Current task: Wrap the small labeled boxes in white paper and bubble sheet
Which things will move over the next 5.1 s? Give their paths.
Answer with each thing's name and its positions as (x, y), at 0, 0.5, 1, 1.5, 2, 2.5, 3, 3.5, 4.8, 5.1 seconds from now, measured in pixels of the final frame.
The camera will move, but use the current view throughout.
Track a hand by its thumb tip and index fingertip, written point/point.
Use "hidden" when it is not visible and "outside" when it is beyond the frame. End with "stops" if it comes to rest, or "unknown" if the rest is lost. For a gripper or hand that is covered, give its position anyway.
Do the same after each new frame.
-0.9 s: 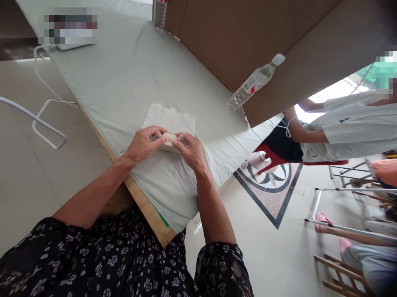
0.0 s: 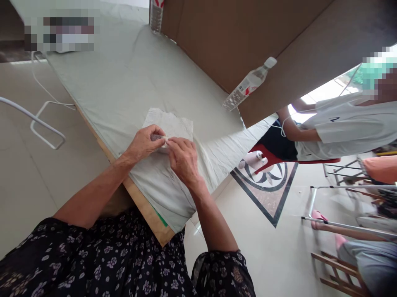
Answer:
white bubble wrap sheet: (169, 131) (169, 131) (167, 132) (171, 131) (176, 132) (178, 135) (176, 135) (176, 133) (171, 132) (172, 132)
left hand: (167, 140)/(164, 137) (150, 138)/(150, 131) (148, 140)/(141, 136) (155, 138)/(151, 138) (160, 144)/(166, 147) (165, 143)/(167, 145) (165, 146)/(167, 147) (168, 145)/(170, 146) (166, 146)/(168, 136) (166, 146)/(170, 139)
right hand: (171, 147)/(166, 144) (162, 147)/(160, 146) (161, 146)/(160, 146) (161, 145)/(158, 139) (173, 149)/(166, 142) (189, 150)/(189, 144) (181, 142)/(195, 136) (176, 138)/(185, 124) (176, 140)/(173, 127) (181, 134)/(183, 132)

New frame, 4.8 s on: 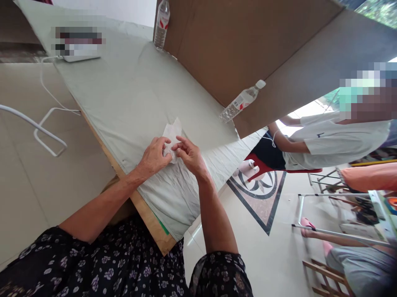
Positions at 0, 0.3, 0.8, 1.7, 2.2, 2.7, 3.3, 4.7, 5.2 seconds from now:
white bubble wrap sheet: (172, 140) (172, 141) (173, 140) (168, 152) (166, 152) (166, 151) stops
left hand: (167, 154)/(169, 144) (167, 154)/(170, 147) (167, 154)/(171, 146) (167, 150)/(168, 146) (171, 155)/(171, 147) (168, 147)/(168, 137) (167, 148)/(165, 132) (155, 139)/(156, 129) (159, 149)/(158, 127)
right hand: (177, 149)/(174, 136) (181, 143)/(182, 141) (170, 134)/(173, 135) (169, 156)/(166, 149) (171, 145)/(170, 151) (171, 146)/(169, 150) (172, 138)/(170, 145) (182, 150)/(185, 140) (171, 152)/(179, 131)

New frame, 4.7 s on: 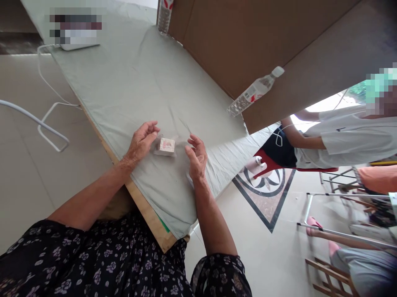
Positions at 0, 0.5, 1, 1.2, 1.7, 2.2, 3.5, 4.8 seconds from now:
left hand: (157, 134)/(159, 124) (162, 144)/(160, 121) (161, 142)/(161, 132) (164, 144)/(164, 134) (164, 142)/(164, 139) (163, 141)/(164, 129) (159, 140)/(166, 135) (154, 137)/(161, 131)
right hand: (185, 146)/(189, 136) (174, 149)/(183, 125) (174, 128)/(174, 124) (170, 125)/(172, 119) (169, 123)/(170, 116) (169, 139)/(165, 131) (168, 152)/(164, 147) (189, 148)/(187, 143)

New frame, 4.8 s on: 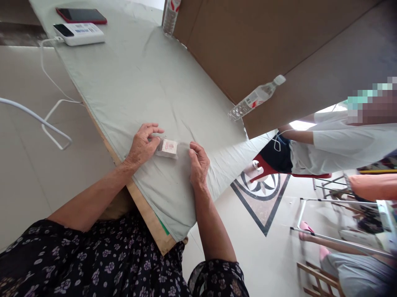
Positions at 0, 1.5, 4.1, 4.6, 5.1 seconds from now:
left hand: (156, 138)/(163, 132) (156, 140)/(162, 135) (155, 139)/(162, 134) (163, 141)/(168, 133) (164, 142)/(169, 134)
right hand: (191, 150)/(189, 145) (187, 150)/(183, 148) (166, 227)/(165, 217) (179, 181)/(173, 176) (171, 153)/(169, 150)

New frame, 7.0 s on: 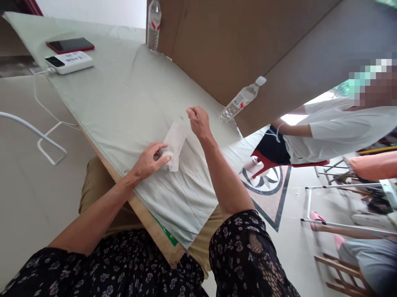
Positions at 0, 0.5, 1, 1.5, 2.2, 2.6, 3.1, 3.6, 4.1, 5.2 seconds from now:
small cream box with red label: (167, 157) (167, 159) (168, 159) (165, 160) (169, 160) (168, 157) (169, 154) (168, 155) (168, 155) (215, 158)
white bubble wrap sheet: (175, 144) (172, 146) (171, 147) (167, 147) (173, 147) (172, 143) (173, 144) (167, 151) (169, 153) (165, 154)
left hand: (169, 157)/(168, 147) (169, 159)/(167, 143) (169, 158)/(165, 142) (168, 159)/(164, 139) (168, 157)/(162, 144) (147, 144)/(148, 142) (165, 148)/(170, 137) (153, 163)/(155, 156) (160, 168)/(168, 147) (158, 175)/(161, 148)
right hand: (189, 110)/(187, 115) (180, 141)/(178, 143) (184, 139)/(182, 144) (170, 136)/(172, 135) (183, 138)/(184, 141) (186, 143)/(189, 134) (177, 154)/(178, 139) (181, 176)/(176, 174) (179, 167)/(175, 164) (206, 157)/(215, 146)

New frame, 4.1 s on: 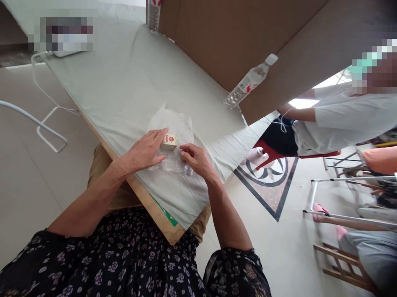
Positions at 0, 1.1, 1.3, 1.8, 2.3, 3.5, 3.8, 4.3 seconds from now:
small cream box with red label: (169, 141) (218, 143) (217, 143) (217, 143) (217, 143) (168, 144) stops
left hand: (162, 154)/(170, 132) (160, 160)/(163, 135) (159, 160)/(160, 135) (161, 153)/(158, 133) (161, 162)/(163, 135) (161, 163)/(163, 133) (161, 163)/(163, 133) (151, 167)/(156, 146)
right hand: (181, 153)/(178, 150) (209, 143)/(219, 132) (168, 152)/(170, 137) (178, 159)/(181, 147) (209, 151)/(205, 153) (166, 151)/(165, 137) (167, 151)/(164, 136) (172, 175)/(170, 166)

